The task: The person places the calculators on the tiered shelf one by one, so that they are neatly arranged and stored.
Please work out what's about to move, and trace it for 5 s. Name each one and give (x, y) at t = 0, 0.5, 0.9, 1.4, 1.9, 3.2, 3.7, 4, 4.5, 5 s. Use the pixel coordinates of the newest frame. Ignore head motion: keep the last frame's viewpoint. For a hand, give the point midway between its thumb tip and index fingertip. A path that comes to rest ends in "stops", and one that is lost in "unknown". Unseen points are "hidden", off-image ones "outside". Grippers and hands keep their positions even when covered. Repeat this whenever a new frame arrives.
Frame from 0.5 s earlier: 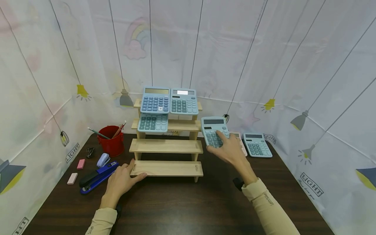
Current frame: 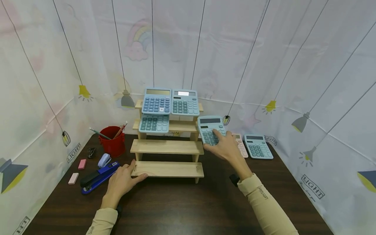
light blue calculator: (213, 131) (205, 130) (203, 129) (195, 129) (189, 128) (185, 127) stops
right hand: (215, 136) (208, 135) (206, 135) (198, 135) (194, 133) (190, 132) (191, 132) (194, 132) (197, 131) (217, 139)

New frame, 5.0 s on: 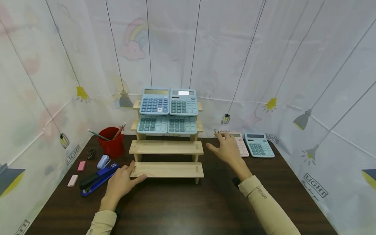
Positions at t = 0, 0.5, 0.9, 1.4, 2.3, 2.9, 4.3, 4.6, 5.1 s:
pink calculator: (239, 144) (234, 143) (233, 144) (233, 143) (231, 147) (231, 149) (229, 152) (229, 151) (220, 153)
right hand: (217, 138) (234, 146) (237, 149) (236, 147) (234, 151) (234, 153) (233, 156) (233, 155) (225, 158)

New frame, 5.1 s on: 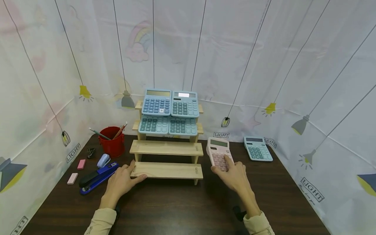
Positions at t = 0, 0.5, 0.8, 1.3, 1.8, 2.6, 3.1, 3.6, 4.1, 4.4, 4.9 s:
pink calculator: (220, 155) (210, 156) (204, 157) (197, 155) (192, 154) (185, 151) (180, 151) (170, 149) (160, 149) (153, 148) (152, 146)
right hand: (225, 159) (215, 161) (210, 162) (204, 162) (201, 162) (190, 157) (185, 158) (178, 157) (171, 157) (166, 156) (164, 152)

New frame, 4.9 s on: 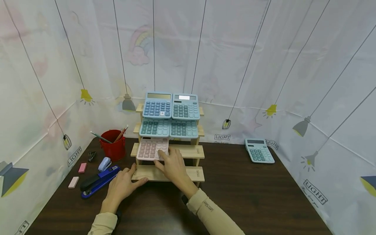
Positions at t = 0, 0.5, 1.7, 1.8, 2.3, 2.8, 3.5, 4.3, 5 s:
light blue calculator: (259, 151) (259, 151) (259, 151) (259, 151) (259, 151) (259, 150) (258, 149) (258, 156) (254, 162)
right hand: (165, 155) (171, 156) (239, 151) (244, 151) (262, 155) (266, 154) (261, 152) (262, 159) (259, 165)

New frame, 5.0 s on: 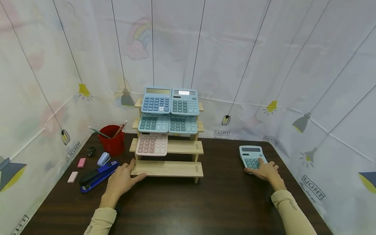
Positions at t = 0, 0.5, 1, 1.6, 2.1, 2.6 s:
light blue calculator: (253, 158) (241, 156) (224, 149) (208, 153) (192, 154) (184, 148)
right hand: (258, 161) (246, 160) (230, 153) (215, 158) (201, 159) (191, 154)

